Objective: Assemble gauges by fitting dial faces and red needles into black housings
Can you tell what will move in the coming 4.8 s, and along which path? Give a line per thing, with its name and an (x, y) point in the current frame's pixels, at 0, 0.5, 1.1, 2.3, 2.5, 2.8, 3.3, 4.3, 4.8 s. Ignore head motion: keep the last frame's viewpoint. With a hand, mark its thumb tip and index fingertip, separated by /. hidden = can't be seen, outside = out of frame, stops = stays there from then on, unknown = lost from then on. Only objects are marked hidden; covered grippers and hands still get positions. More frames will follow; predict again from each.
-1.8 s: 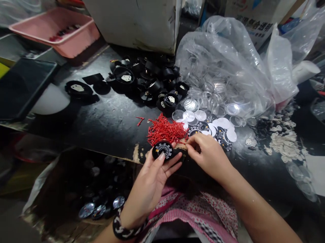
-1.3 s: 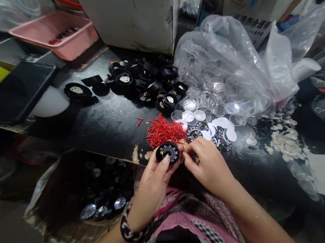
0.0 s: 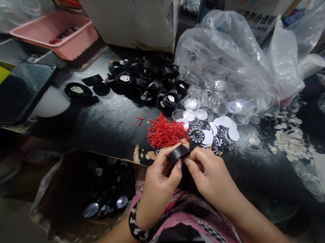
black gauge housing with dial: (179, 153) (180, 150) (177, 144) (127, 190) hidden hidden hidden hidden hidden
black gauge housing: (78, 91) (78, 91) (78, 91) (78, 91) (78, 91) (78, 91) (78, 91) (135, 124) (152, 144)
left hand: (182, 157)/(183, 148) (177, 150)/(181, 142) (171, 143)/(178, 137) (132, 196)/(133, 176) (135, 196)/(139, 184) (181, 216)/(186, 202) (89, 104)/(86, 90) (132, 122)/(124, 111) (155, 141)/(152, 135)
right hand: (188, 160)/(192, 170) (187, 149)/(186, 154) (195, 120)/(194, 117) (195, 202)/(185, 204) (199, 185)/(191, 184) (191, 184)/(189, 184) (194, 186)/(188, 188) (215, 132)/(208, 128) (197, 141)/(197, 129)

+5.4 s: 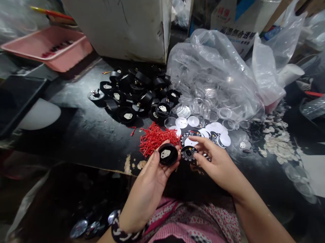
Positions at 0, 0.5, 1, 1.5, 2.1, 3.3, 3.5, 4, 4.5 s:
black gauge housing: (168, 155) (180, 158) (174, 163) (166, 157) (167, 152) (176, 159) (175, 159) (175, 157) (172, 155)
printed dial face: (189, 153) (183, 161) (175, 164) (166, 157) (167, 152) hidden hidden (175, 157) (172, 155)
red gauge needle: hidden hidden hidden hidden (178, 155) (178, 162) (178, 164) (174, 159) (171, 155)
left hand: (159, 149)/(171, 144) (177, 162)/(180, 149) (177, 166)/(176, 154) (168, 156)/(169, 149) (166, 152)/(172, 147) (177, 165)/(178, 155) (176, 163)/(177, 154) (172, 161)/(175, 151) (164, 156)/(169, 146)
right hand: (196, 154)/(188, 139) (188, 154)/(187, 154) (192, 154)/(186, 150) (196, 132)/(196, 136) (184, 152)/(183, 154) (185, 165)/(188, 175) (183, 165)/(185, 173) (181, 157)/(181, 162) (199, 122)/(199, 118)

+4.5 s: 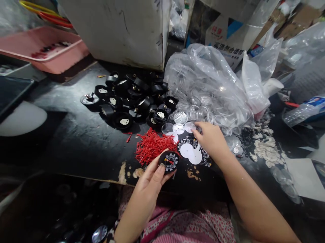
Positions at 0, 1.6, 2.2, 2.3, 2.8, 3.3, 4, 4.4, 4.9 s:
black gauge housing: hidden hidden hidden hidden hidden hidden (177, 173) (171, 167) (175, 162)
printed dial face: hidden hidden hidden hidden hidden hidden hidden (206, 144) (192, 166)
left hand: (163, 163)/(167, 153) (61, 193)/(62, 168) (165, 81)/(164, 79) (164, 81)/(163, 82) (149, 82)/(149, 81) (173, 131)/(173, 115) (176, 173)/(175, 161) (161, 161)/(173, 154) (165, 158)/(172, 147)
right hand: (195, 129)/(195, 125) (196, 153)/(188, 146) (205, 154)/(200, 154) (206, 154)/(200, 154) (208, 159)/(203, 158) (206, 163)/(201, 162) (206, 145)/(206, 138) (213, 148)/(206, 144) (195, 166)/(188, 156)

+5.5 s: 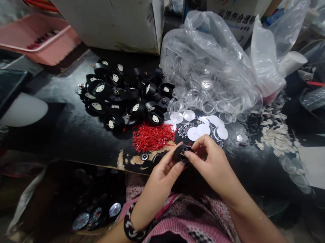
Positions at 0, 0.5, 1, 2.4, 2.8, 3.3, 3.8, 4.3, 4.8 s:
black gauge housing: (181, 154) (170, 160) (165, 152) (179, 156) (178, 154) (186, 154) (170, 149) (176, 160) (178, 168)
printed dial face: (184, 155) (171, 161) (165, 153) hidden (179, 155) (186, 155) (170, 150) hidden hidden
red gauge needle: hidden hidden (182, 155) hidden hidden (185, 154) (170, 150) hidden hidden
left hand: (183, 161)/(182, 146) (170, 161)/(170, 151) (166, 154)/(171, 147) (179, 161)/(181, 152) (177, 157)/(177, 149) (176, 153)/(178, 143) (160, 147)/(171, 143) (183, 163)/(184, 148) (188, 169)/(192, 157)
right hand: (188, 153)/(191, 152) (190, 147)/(189, 146) (185, 155)/(185, 157) (186, 162)/(190, 173) (186, 157)/(183, 160) (212, 127)/(207, 123) (187, 130)/(181, 122) (179, 141)/(184, 155) (174, 152)/(188, 163)

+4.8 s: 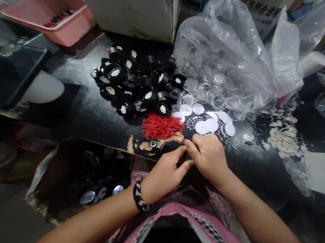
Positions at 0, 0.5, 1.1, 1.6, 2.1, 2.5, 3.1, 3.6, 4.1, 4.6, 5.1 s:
black gauge housing: hidden hidden (159, 148) (164, 144) (163, 140) (175, 142) (177, 152) (155, 144) (161, 142) (172, 139) (174, 145)
printed dial face: hidden hidden hidden (215, 127) (179, 146) (176, 143) (177, 153) (155, 145) (161, 143) (174, 140) (174, 141)
left hand: (194, 159)/(198, 149) (108, 172)/(107, 158) (156, 156)/(154, 131) (165, 147)/(166, 137) (152, 135)/(160, 125) (170, 144)/(173, 133) (179, 155)/(181, 143) (155, 144)/(158, 136) (159, 142)/(164, 136) (175, 144)/(176, 134) (175, 150)/(176, 139)
right hand: (184, 141)/(194, 153) (181, 143)/(182, 152) (163, 147)/(165, 145) (213, 127)/(215, 122) (183, 147)/(181, 137) (185, 140)/(176, 134) (185, 151)/(183, 145) (178, 134)/(178, 136) (178, 144)/(180, 145) (181, 145)/(180, 150) (182, 149)/(185, 158)

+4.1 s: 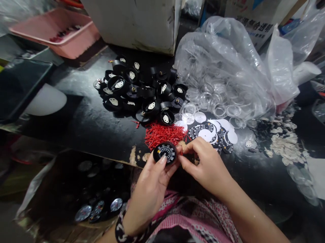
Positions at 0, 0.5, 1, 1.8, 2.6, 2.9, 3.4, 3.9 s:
black gauge housing: (165, 153) (176, 150) (179, 157) (178, 152) (167, 158) (178, 151) stops
printed dial face: (165, 154) (178, 151) (179, 151) (179, 153) (168, 158) (179, 152) hidden hidden
left hand: (164, 153)/(168, 147) (179, 155)/(180, 144) (180, 162)/(181, 150) (178, 155)/(179, 144) (166, 157)/(167, 145) (178, 155)/(178, 143) (181, 158)/(183, 150) (181, 160)/(183, 146)
right hand: (183, 154)/(185, 156) (186, 156)/(185, 161) (187, 160)/(190, 170) (187, 156)/(185, 159) (191, 155)/(191, 161) (188, 158)/(186, 163) (188, 158)/(190, 167) (187, 160)/(190, 169)

